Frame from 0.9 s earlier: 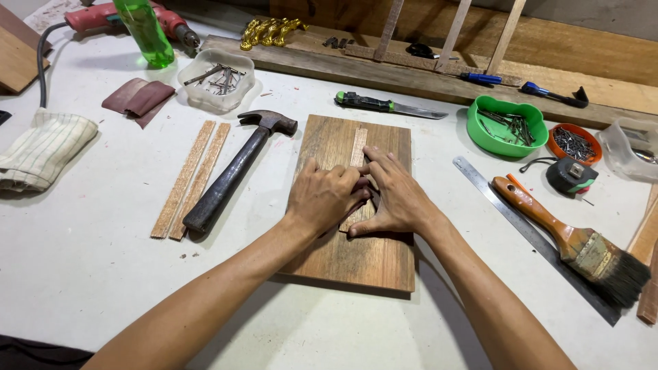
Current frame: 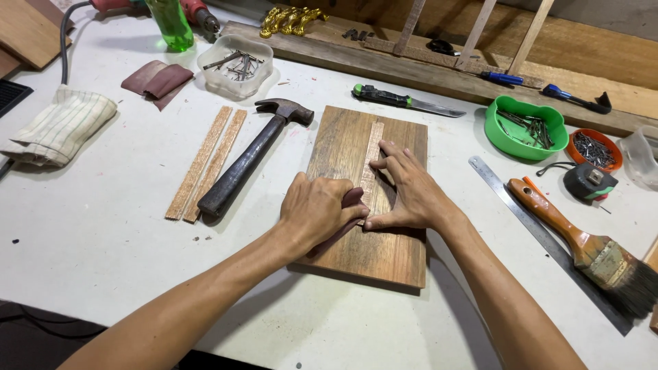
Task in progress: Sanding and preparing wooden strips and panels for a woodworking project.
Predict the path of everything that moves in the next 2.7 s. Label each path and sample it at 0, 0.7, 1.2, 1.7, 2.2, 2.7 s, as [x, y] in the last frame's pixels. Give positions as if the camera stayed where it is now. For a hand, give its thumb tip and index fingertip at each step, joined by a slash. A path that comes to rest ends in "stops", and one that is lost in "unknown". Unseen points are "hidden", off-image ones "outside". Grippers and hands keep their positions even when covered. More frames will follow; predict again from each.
folded maroon sandpaper: [342, 216] [351, 216] [354, 198] [364, 156] [354, 196] [370, 134]
left hand: [368, 214]/[348, 205] [373, 211]/[352, 206] [370, 202]/[357, 196] [379, 159]/[363, 152] [369, 203]/[353, 196] [386, 132]/[372, 126]
right hand: [369, 234]/[375, 167] [370, 234]/[377, 167] [366, 233]/[374, 166] [365, 232]/[383, 144] [363, 236]/[382, 153] [365, 231]/[391, 146]

